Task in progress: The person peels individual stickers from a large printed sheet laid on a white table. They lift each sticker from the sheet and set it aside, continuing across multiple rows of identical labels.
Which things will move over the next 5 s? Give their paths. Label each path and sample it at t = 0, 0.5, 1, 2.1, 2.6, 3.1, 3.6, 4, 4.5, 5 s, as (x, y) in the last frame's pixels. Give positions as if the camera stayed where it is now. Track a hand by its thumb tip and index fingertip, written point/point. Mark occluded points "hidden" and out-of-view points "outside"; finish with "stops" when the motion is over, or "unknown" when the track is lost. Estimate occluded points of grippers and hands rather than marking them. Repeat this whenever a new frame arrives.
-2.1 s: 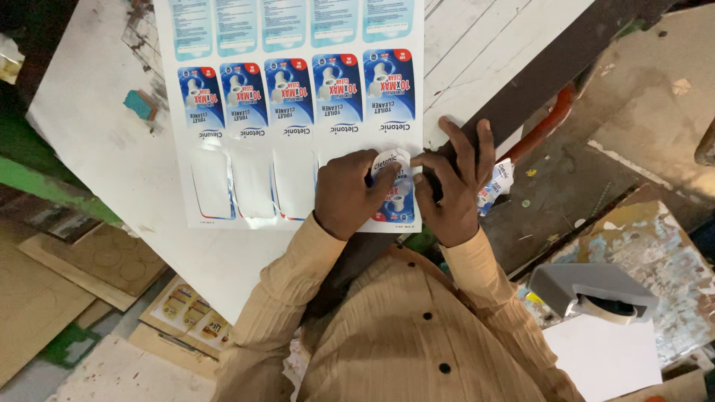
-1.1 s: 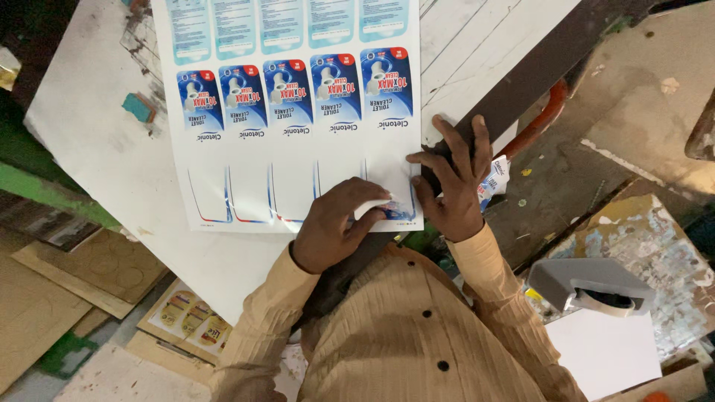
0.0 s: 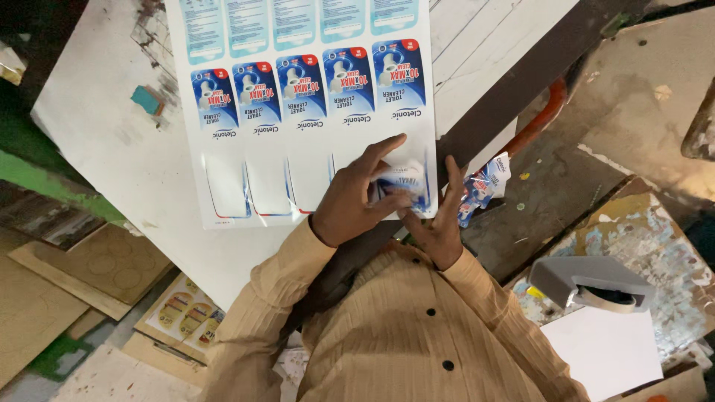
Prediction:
large printed sticker sheet: (298, 55) (296, 54) (297, 55) (297, 57) (293, 57) (291, 56) (326, 68) (359, 82) (358, 91) (398, 49)
dark blue toilet cleaner sticker: (401, 188) (403, 184) (396, 176) (386, 190) (386, 149) (512, 213) (486, 190) hidden hidden hidden
left hand: (411, 202)/(402, 133) (417, 192)/(419, 163) (416, 187)/(412, 154) (394, 208)/(411, 157) (394, 156)/(370, 90) (404, 242)/(394, 184) (402, 220)/(406, 180) (409, 226)/(413, 188) (445, 216)/(446, 184) (387, 183)/(414, 155)
right hand: (401, 205)/(448, 150) (399, 208)/(436, 151) (398, 208)/(440, 151) (407, 240)/(396, 222) (405, 241)/(397, 223) (519, 203)/(515, 198) (488, 184)/(473, 167) (458, 203)/(453, 195) (456, 213)/(452, 197) (432, 230)/(422, 212)

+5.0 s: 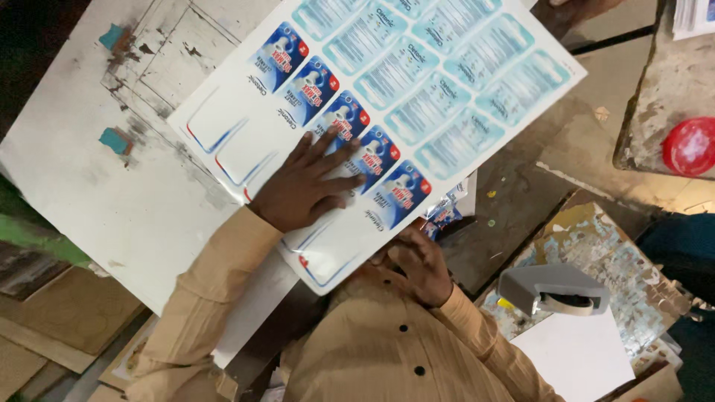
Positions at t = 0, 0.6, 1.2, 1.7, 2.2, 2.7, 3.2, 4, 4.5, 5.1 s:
large printed sticker sheet: (351, 86) (337, 137) (336, 141) (334, 142) (325, 135) stops
dark blue toilet cleaner sticker: (397, 199) (397, 199) (397, 199) (341, 228) (325, 219) (327, 228) (303, 242) (321, 243) stops
left hand: (351, 205)/(374, 178) (361, 255)/(353, 235) (355, 256)/(351, 244) (348, 248)/(344, 244) (321, 237)/(315, 230) (327, 249)/(325, 237) (300, 273)/(295, 268) (277, 256)/(273, 228) (291, 256)/(284, 235) (291, 263)/(292, 241)
right hand: (398, 248)/(387, 231) (385, 250)/(369, 242) (380, 253)/(365, 251) (378, 251)/(366, 258) (368, 281)/(366, 287) (346, 224)/(346, 207) (341, 227)/(337, 206) (330, 239)/(325, 235) (310, 245)/(299, 233) (308, 240)/(310, 236)

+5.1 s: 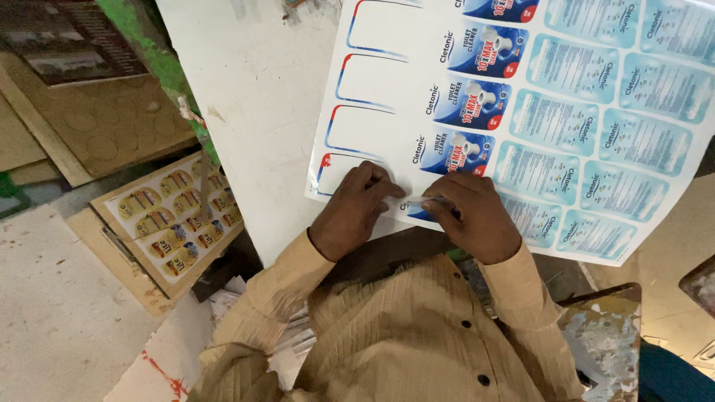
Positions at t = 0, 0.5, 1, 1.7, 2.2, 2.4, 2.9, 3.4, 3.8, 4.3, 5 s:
large printed sticker sheet: (511, 111) (511, 111) (515, 112) (521, 113) (514, 113) (511, 110) (514, 113) (503, 113) (501, 109) (495, 102) (518, 116)
dark blue toilet cleaner sticker: (417, 207) (438, 204) (468, 195) hidden hidden hidden hidden hidden hidden hidden hidden
left hand: (381, 212)/(401, 193) (385, 216)/(404, 202) (404, 235)/(427, 224) (424, 190)/(445, 168) (465, 199)/(474, 149) (469, 200)/(478, 151) (503, 225)/(526, 199) (535, 256)/(532, 248) (531, 251)/(536, 235) (523, 231)/(524, 225) (479, 221)/(495, 198)
right hand: (426, 203)/(430, 200) (443, 196)/(446, 188) (475, 189)/(474, 184) (542, 227)/(566, 223) (532, 264)/(520, 209) (496, 235)/(504, 208) (552, 261)/(530, 251) (523, 260)/(516, 251) (523, 257)/(513, 250) (514, 250)/(498, 244) (513, 255)/(488, 254)

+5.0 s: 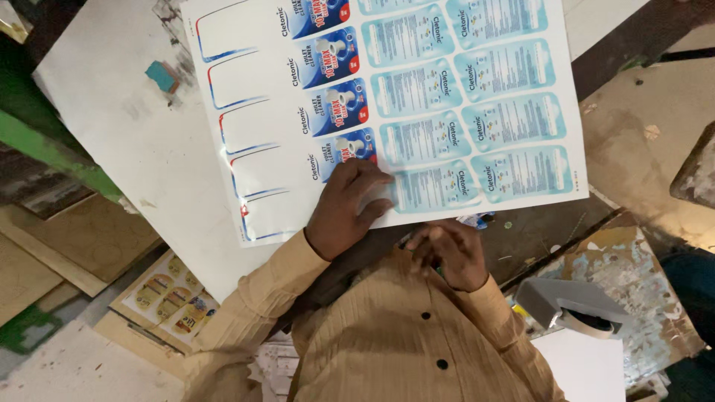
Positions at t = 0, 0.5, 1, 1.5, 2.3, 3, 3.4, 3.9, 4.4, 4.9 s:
large printed sticker sheet: (371, 98) (372, 108) (367, 113) (360, 106) (356, 99) (359, 100) (359, 100) (359, 100) (359, 100) (349, 102)
light blue label sticker: (433, 188) (433, 188) (433, 188) (428, 194) (409, 180) (408, 183) (406, 186) (408, 186) (410, 190) (412, 184)
left hand: (387, 207)/(389, 180) (407, 226)/(408, 213) (404, 231)/(398, 218) (407, 219)/(404, 208) (402, 188)/(397, 172) (391, 227)/(401, 203) (396, 232)/(399, 198) (389, 235)/(401, 198) (393, 232)/(432, 202) (398, 225)/(438, 196)
right hand: (442, 226)/(424, 232) (420, 229)/(407, 231) (411, 236)/(402, 240) (409, 231)/(402, 242) (418, 204)/(426, 194) (425, 200)/(434, 195) (427, 201)/(433, 198) (430, 205)/(441, 201) (435, 194)/(448, 186) (432, 185)/(444, 177)

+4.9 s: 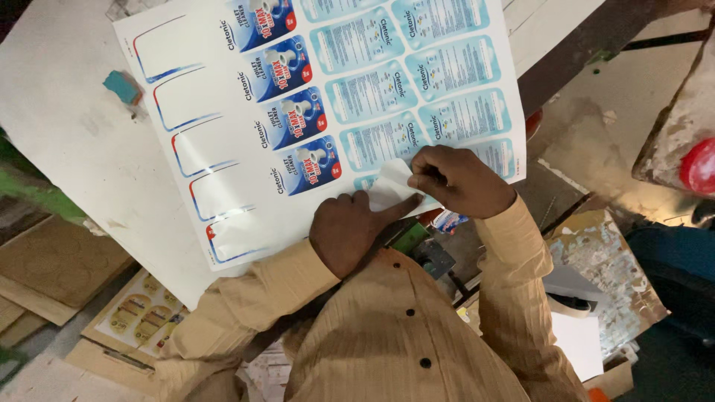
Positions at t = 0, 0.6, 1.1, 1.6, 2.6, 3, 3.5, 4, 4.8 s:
light blue label sticker: (393, 184) (414, 166) (409, 186) (397, 188) (412, 188) (408, 192) (408, 192) (405, 191) (376, 193)
left hand: (381, 225)/(418, 194) (383, 224)/(402, 187) (399, 208)/(403, 194) (397, 226)/(398, 173) (405, 190)/(403, 173) (405, 201)/(414, 176) (402, 189)/(397, 186) (400, 193)/(396, 186) (367, 193)/(364, 185)
right hand: (411, 183)/(423, 175) (430, 165)/(435, 164) (443, 157)/(433, 151) (429, 156)/(425, 147) (418, 163)/(420, 155) (417, 170)/(420, 160) (421, 170)/(421, 159) (424, 173)/(424, 162) (418, 170)/(413, 159)

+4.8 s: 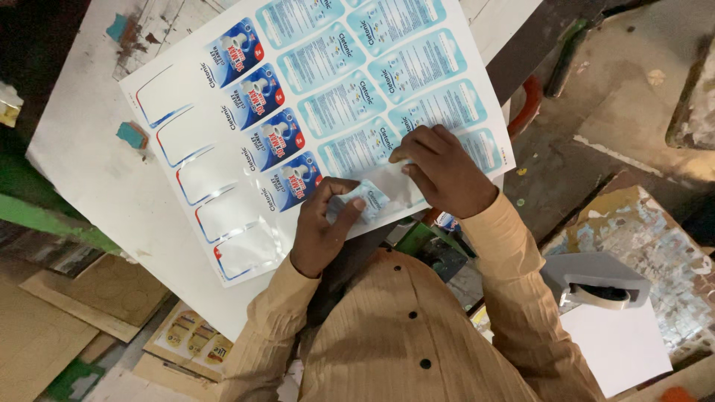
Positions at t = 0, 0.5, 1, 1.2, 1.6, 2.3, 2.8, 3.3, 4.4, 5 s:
light blue label sticker: (366, 200) (452, 184) (467, 201) hidden hidden hidden hidden hidden hidden hidden
left hand: (358, 201)/(355, 193) (385, 215)/(383, 165) (389, 201)/(429, 189) (391, 198)/(436, 181) (411, 199)/(416, 168) (396, 203)/(402, 165) (414, 198)/(428, 187) (407, 202)/(417, 186) (408, 204)/(417, 183) (412, 200)/(421, 193)
right hand: (406, 172)/(396, 162) (441, 182)/(438, 175) (441, 180)/(486, 159) (440, 197)/(444, 182) (416, 199)/(413, 188) (415, 198)/(414, 184) (406, 193)/(415, 172) (407, 194)/(419, 173) (419, 193)/(419, 168) (419, 188)/(416, 171)

